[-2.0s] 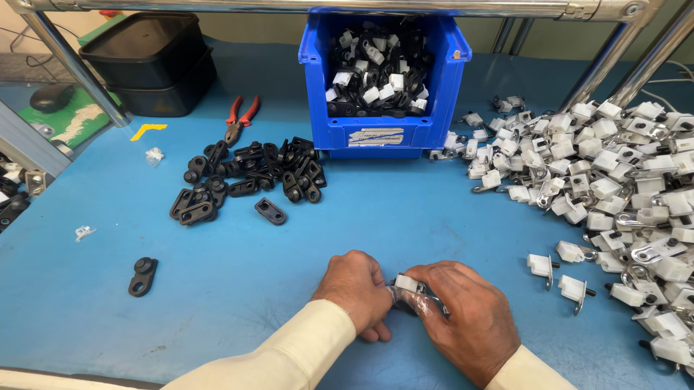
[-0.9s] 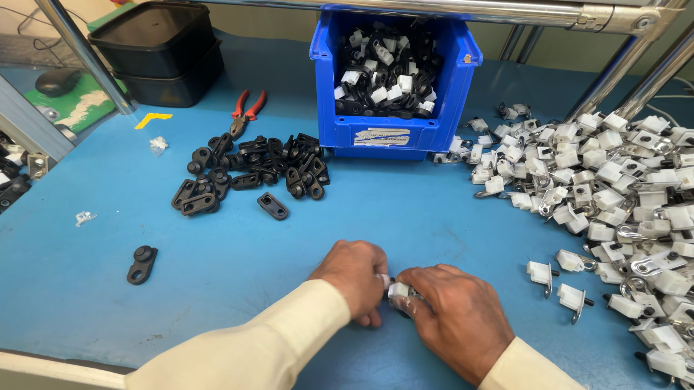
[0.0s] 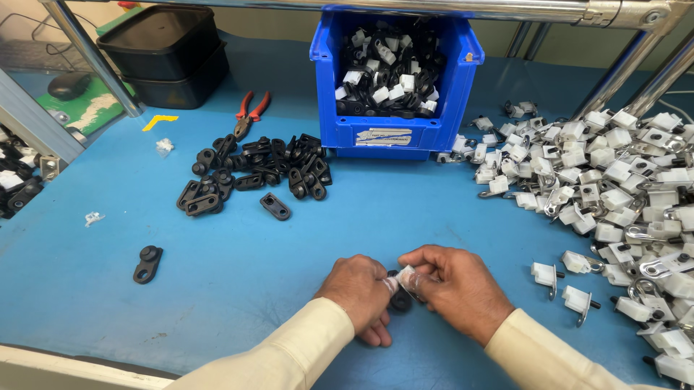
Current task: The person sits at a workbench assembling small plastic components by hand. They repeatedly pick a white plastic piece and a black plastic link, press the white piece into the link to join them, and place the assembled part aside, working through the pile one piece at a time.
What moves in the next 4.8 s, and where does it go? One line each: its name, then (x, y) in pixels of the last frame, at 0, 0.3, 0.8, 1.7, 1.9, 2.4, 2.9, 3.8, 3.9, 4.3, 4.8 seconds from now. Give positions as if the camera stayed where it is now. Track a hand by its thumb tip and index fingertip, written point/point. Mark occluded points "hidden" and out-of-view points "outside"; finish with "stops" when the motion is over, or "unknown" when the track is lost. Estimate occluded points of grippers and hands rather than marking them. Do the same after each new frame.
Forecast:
white plastic switch with metal tab: (408, 276) (409, 264) (413, 255) (393, 289) (398, 288) (401, 284) (399, 284) (397, 288) (397, 288) (396, 288) (395, 282)
black plastic link: (399, 296) (402, 281) (400, 258) (392, 287) (389, 283) (394, 279) (395, 291) (398, 287) (396, 285) (394, 284) (392, 280)
left hand: (391, 280)/(391, 292) (394, 274)/(396, 282) (402, 273)/(399, 237) (404, 304)/(401, 275) (402, 301)/(393, 276) (391, 302)/(390, 263) (394, 307)/(401, 275) (405, 300)/(393, 276) (406, 299)/(394, 274) (407, 298)/(393, 276) (405, 290)/(387, 273)
right hand: (404, 276)/(400, 266) (415, 270)/(405, 246) (414, 257)/(414, 248) (406, 283)/(407, 287) (416, 287)/(407, 289) (397, 297)/(403, 264) (404, 279)/(417, 258) (414, 287)/(411, 288) (417, 286)/(411, 289) (416, 287)/(409, 294) (423, 275)/(413, 292)

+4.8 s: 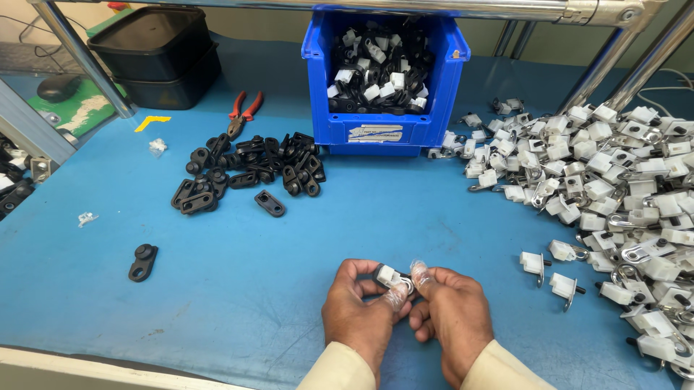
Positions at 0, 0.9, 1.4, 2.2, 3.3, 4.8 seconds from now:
white plastic switch with metal tab: (389, 277) (400, 263) (408, 272) (409, 277) (401, 276) hidden
black plastic link: (386, 275) (400, 263) (408, 271) (406, 275) (404, 278) hidden
black plastic link: (143, 262) (143, 262) (143, 262) (143, 262) (143, 262) (167, 237)
white plastic switch with metal tab: (563, 250) (563, 250) (563, 250) (563, 250) (563, 250) (542, 254)
left hand: (399, 284)/(381, 268) (391, 264)/(399, 271) (406, 274)/(401, 284) (411, 279)/(402, 288) (402, 273)/(398, 286) (180, 248)/(165, 234)
right hand: (416, 270)/(407, 286) (412, 267)/(406, 272) (421, 256)/(411, 274) (414, 250)/(410, 266) (432, 281)/(428, 262) (542, 279)/(539, 252)

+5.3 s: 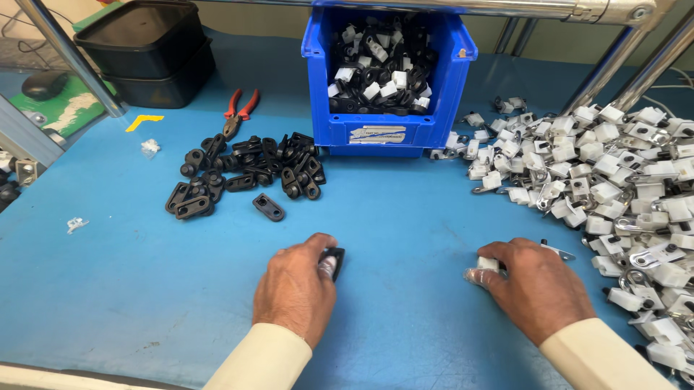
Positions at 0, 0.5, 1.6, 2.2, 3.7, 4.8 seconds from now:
black plastic link: (332, 263) (323, 272) (370, 286) (391, 292) (392, 290) (388, 279)
white plastic switch with metal tab: (488, 265) (440, 272) (437, 258) (395, 275) (390, 276) (392, 266)
left hand: (321, 269)/(330, 245) (305, 278)/(313, 253) (359, 276)/(351, 283) (384, 285)/(367, 287) (376, 269)/(377, 282) (374, 276)/(377, 280)
right hand: (473, 279)/(487, 261) (424, 282)/(428, 259) (434, 262)/(440, 243) (398, 286)/(400, 261) (396, 282)/(386, 261) (397, 277)/(386, 251)

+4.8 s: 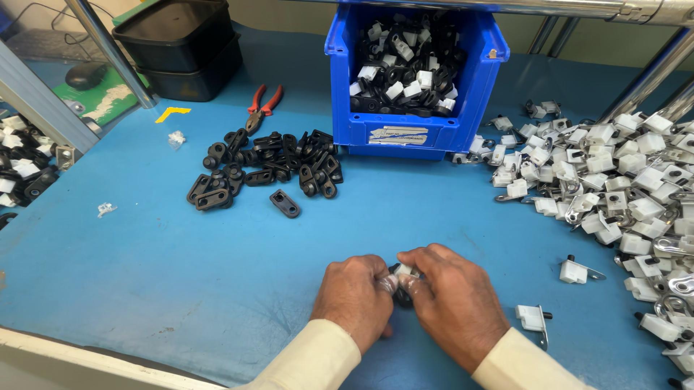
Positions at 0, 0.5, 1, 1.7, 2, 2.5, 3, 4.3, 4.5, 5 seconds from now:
black plastic link: (400, 286) (404, 280) (391, 272) (392, 274) (395, 272) (397, 278) (396, 270) (412, 267) stops
white plastic switch with metal tab: (406, 272) (414, 268) (392, 275) (391, 276) (395, 274) (398, 280) (398, 272) (413, 267) stops
left hand: (387, 279)/(390, 284) (394, 285)/(397, 254) (398, 288)/(389, 260) (403, 290)/(391, 268) (404, 290)/(393, 264) (407, 289)/(393, 271) (407, 280)/(390, 265) (412, 267)/(413, 276) stops
right hand: (411, 282)/(401, 255) (414, 269)/(414, 259) (417, 259)/(411, 278) (413, 282)/(400, 269) (415, 283)/(408, 288) (416, 282)/(410, 293) (422, 269)/(414, 282) (432, 257)/(424, 264) (442, 248)/(427, 269) (436, 261)/(420, 272)

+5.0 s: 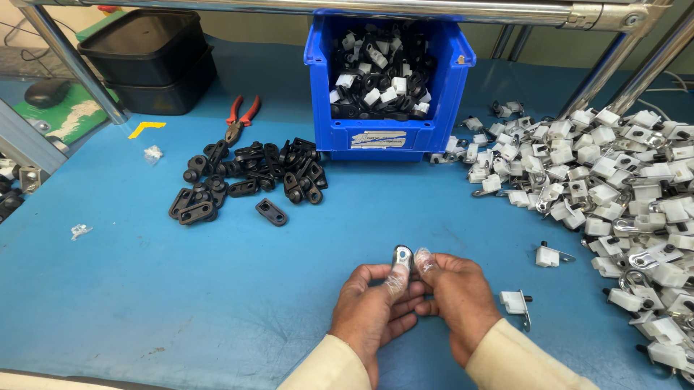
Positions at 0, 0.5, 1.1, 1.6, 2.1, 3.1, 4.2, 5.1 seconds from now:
black plastic link: (401, 264) (396, 271) (409, 286) (403, 287) (407, 284) (422, 312) hidden hidden
white plastic switch with metal tab: (401, 264) (396, 271) (409, 286) (403, 287) (407, 284) (415, 311) hidden hidden
black plastic link: (271, 212) (271, 212) (271, 212) (271, 212) (271, 212) (271, 212) (317, 246) (376, 292)
white plastic switch with metal tab: (514, 302) (514, 302) (514, 302) (514, 302) (514, 302) hidden (513, 302) (464, 275)
left hand: (402, 263)/(403, 274) (399, 270)/(398, 279) (409, 289)/(403, 297) (401, 287)/(400, 295) (406, 283)/(403, 294) (409, 325)/(399, 315) (330, 254)/(311, 237) (373, 285)/(370, 279)
right hand: (421, 257)/(407, 270) (413, 275)/(397, 274) (428, 244)/(418, 268) (431, 315)/(417, 294) (431, 271)/(416, 281) (424, 294)/(416, 299) (522, 320)/(522, 287) (458, 279)/(466, 260)

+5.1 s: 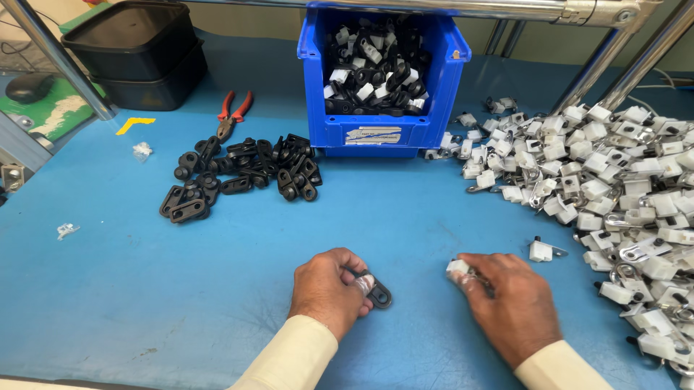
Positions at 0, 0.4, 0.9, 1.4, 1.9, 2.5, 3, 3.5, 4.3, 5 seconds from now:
black plastic link: (372, 288) (408, 290) (391, 283) (388, 283) (389, 270) (395, 280) (390, 254) (378, 262) (380, 270) (380, 271)
white plastic switch with metal tab: (459, 270) (417, 271) (404, 276) (398, 279) (399, 264) (396, 262) (399, 251) (385, 264) (379, 273) (377, 273)
left hand: (368, 281)/(365, 275) (395, 282)/(386, 274) (390, 283)/(378, 293) (385, 263)/(382, 274) (406, 284)/(383, 296) (377, 269)/(384, 280) (393, 268)/(388, 240) (390, 281)/(379, 251) (390, 286)/(379, 263) (390, 279)/(374, 265)
right hand: (452, 274)/(460, 255) (415, 278)/(419, 259) (409, 289)/(407, 263) (400, 287)/(398, 266) (407, 267)/(394, 248) (399, 267)/(392, 248) (404, 257)/(398, 232) (397, 250)/(394, 264) (403, 277)/(393, 271) (399, 256)/(391, 277)

